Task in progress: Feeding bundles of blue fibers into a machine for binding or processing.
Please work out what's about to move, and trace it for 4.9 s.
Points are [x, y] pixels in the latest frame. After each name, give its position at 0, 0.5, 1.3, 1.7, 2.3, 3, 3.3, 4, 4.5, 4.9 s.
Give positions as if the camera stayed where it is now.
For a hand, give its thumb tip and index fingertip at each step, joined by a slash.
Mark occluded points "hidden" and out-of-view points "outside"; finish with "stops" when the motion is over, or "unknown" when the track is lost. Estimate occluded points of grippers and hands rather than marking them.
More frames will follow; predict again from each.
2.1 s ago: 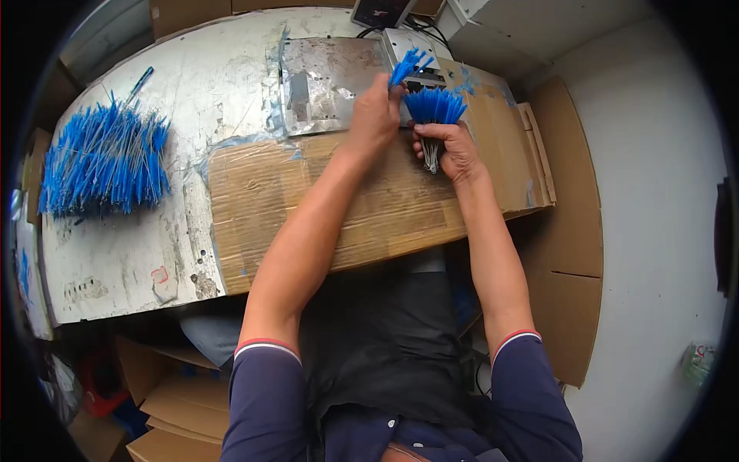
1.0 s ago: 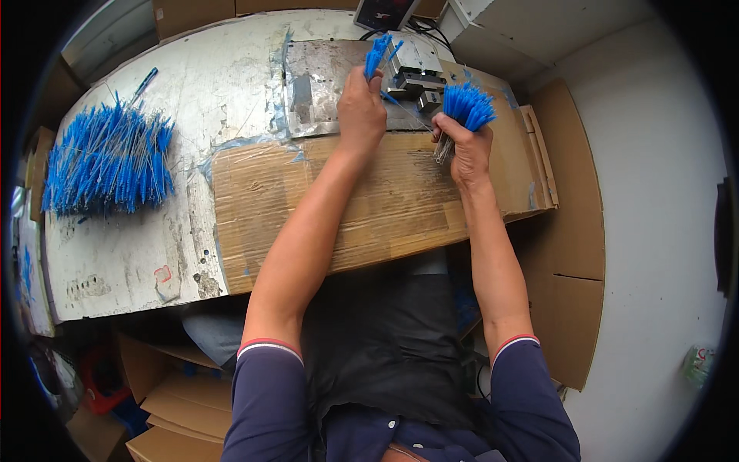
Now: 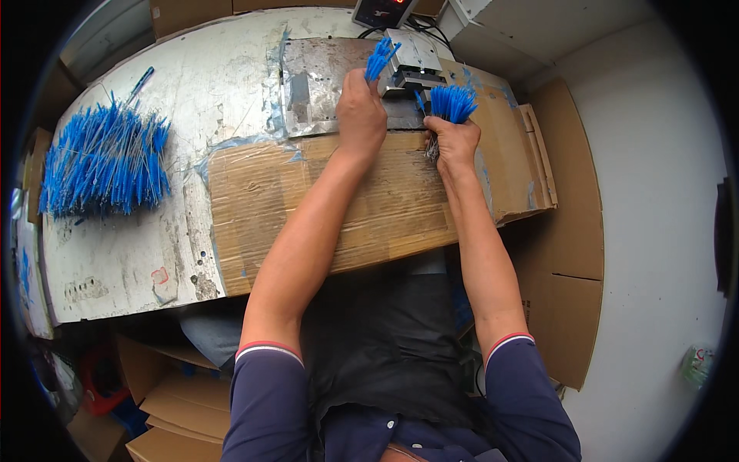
small bundle of blue wire brushes: [376, 65] [397, 79] [408, 92] [390, 74] [402, 85] [411, 96] [397, 76] [408, 78] [381, 68] [387, 73]
left hand: [374, 78]/[370, 77] [382, 91]/[382, 85] [384, 104]/[388, 96] [377, 89]/[375, 80] [383, 95]/[384, 86] [387, 101]/[392, 95] [382, 90]/[383, 80] [406, 92]/[398, 88] [379, 77]/[372, 75] [376, 83]/[374, 74]

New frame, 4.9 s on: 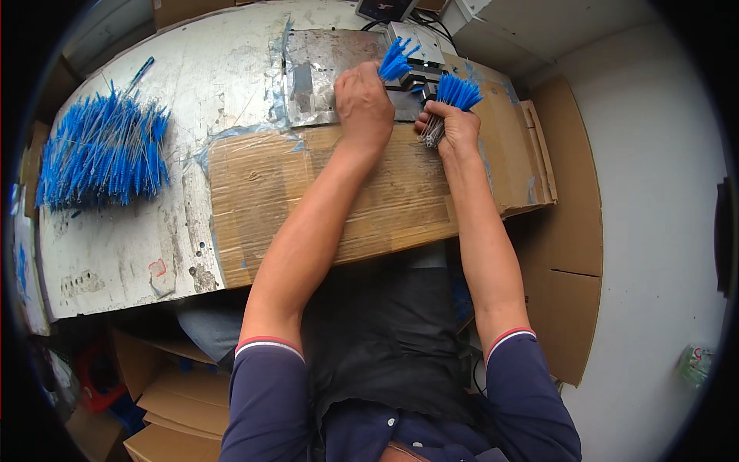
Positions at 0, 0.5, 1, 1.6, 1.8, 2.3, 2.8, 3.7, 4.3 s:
small bundle of blue wire brushes: [390, 66] [409, 80] [413, 90] [401, 72] [401, 71] [409, 81] [412, 87] [402, 75] [414, 86]
left hand: [379, 76]/[377, 67] [387, 91]/[392, 82] [390, 98]/[395, 90] [380, 84]/[383, 75] [380, 82]/[384, 74] [387, 90]/[392, 80] [388, 92]/[392, 87] [378, 86]/[380, 73] [393, 94]/[395, 85]

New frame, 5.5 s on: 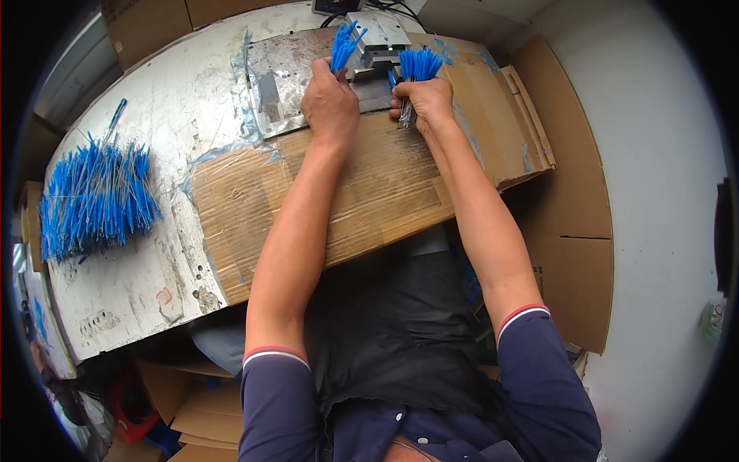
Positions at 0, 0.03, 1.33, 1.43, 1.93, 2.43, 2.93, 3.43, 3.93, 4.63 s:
small bundle of blue wire brushes: [341, 54] [343, 54] [374, 72] [365, 63] [357, 58] [366, 63] [376, 69] [375, 73] [362, 62] [372, 68]
thick bundle of blue wire brushes: [416, 81] [416, 81] [422, 94] [422, 93] [418, 89] [422, 90] [425, 95] [423, 91] [415, 82] [422, 90]
left hand: [342, 68]/[335, 66] [342, 68]/[334, 65] [357, 86]/[358, 78] [349, 82]/[349, 73] [344, 75]/[339, 64] [350, 77]/[346, 66] [358, 83]/[356, 74] [356, 88]/[359, 81] [345, 78]/[345, 69] [353, 82]/[356, 73]

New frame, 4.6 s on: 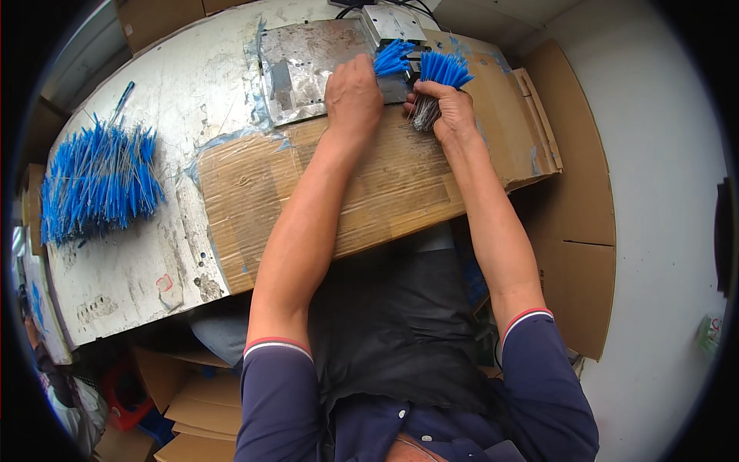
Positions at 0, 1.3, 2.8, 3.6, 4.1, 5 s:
small bundle of blue wire brushes: [387, 61] [376, 53] [369, 49] [386, 59] [394, 67] [390, 62]
left hand: [367, 75]/[370, 66] [357, 66]/[359, 55] [354, 64]/[353, 51] [364, 74]/[366, 64] [369, 78]/[375, 68] [367, 75]/[371, 63]

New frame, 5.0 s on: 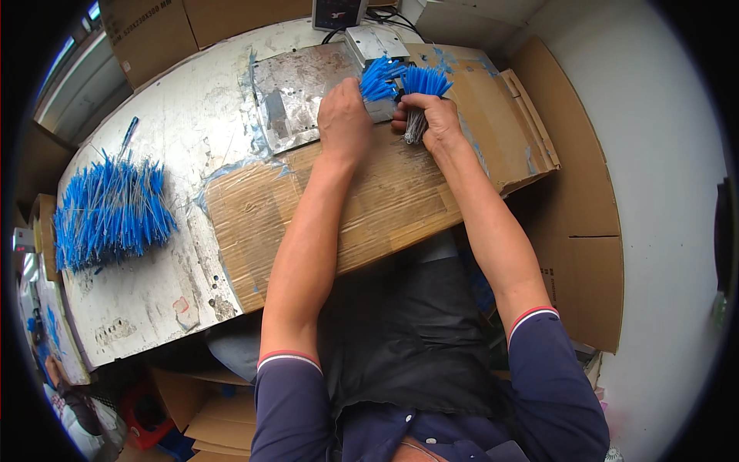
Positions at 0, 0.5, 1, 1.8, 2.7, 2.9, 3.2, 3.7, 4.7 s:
small bundle of blue wire brushes: [375, 81] [373, 82] [362, 77] [358, 73] [354, 73] [353, 70] [354, 70] [339, 77] [291, 90]
thick bundle of blue wire brushes: [421, 99] [424, 102] [417, 102] [416, 93] [419, 102] [422, 104] [417, 103] [445, 95] [418, 115]
left hand: [355, 96]/[357, 85] [354, 98]/[356, 86] [346, 98]/[346, 88] [342, 88]/[340, 81] [343, 89]/[338, 81] [344, 86]/[338, 81] [345, 86]/[339, 75] [341, 89]/[338, 86] [316, 87]/[319, 88]
right hand: [405, 96]/[404, 101] [408, 100]/[408, 101] [403, 101]/[403, 107] [399, 98]/[400, 105] [397, 99]/[400, 100] [400, 103]/[405, 103] [395, 104]/[402, 101] [422, 91]/[424, 92] [408, 123]/[409, 121]

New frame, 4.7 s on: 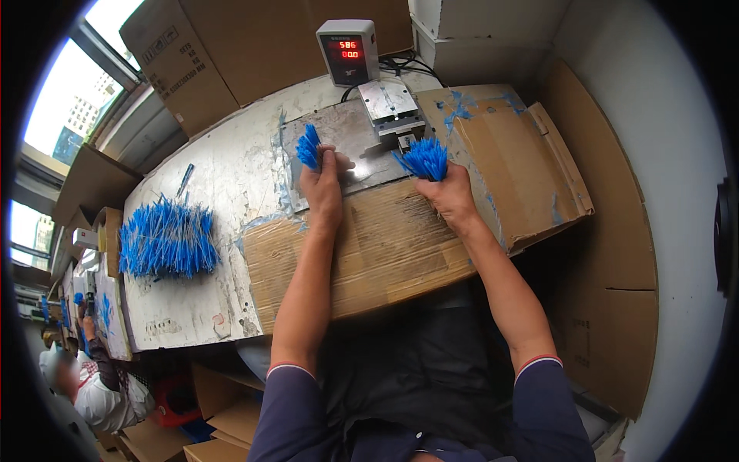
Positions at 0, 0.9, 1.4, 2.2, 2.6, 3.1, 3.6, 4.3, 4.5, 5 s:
small bundle of blue wire brushes: [309, 155] [335, 148] [334, 146] [386, 151] [376, 147] [362, 142] [376, 144] [366, 143] stops
thick bundle of blue wire brushes: [430, 171] [433, 160] [432, 161] [437, 163] [433, 162] [428, 149] [432, 159] [429, 160] [428, 153] [424, 148]
left hand: [332, 151]/[336, 151] [346, 149]/[349, 149] [345, 151]/[347, 148] [372, 163]/[373, 151] [363, 160]/[365, 157] [349, 157]/[350, 151] [364, 159]/[361, 152] [355, 157]/[352, 150] [350, 161]/[349, 152] [357, 155]/[351, 147]
right hand: [419, 180]/[422, 178] [416, 167]/[422, 169] [414, 163]/[420, 164] [418, 166]/[422, 165] [414, 166]/[419, 168] [410, 157]/[415, 158] [415, 158]/[418, 162] [407, 165]/[412, 166] [408, 159]/[412, 162] [406, 156]/[409, 159]

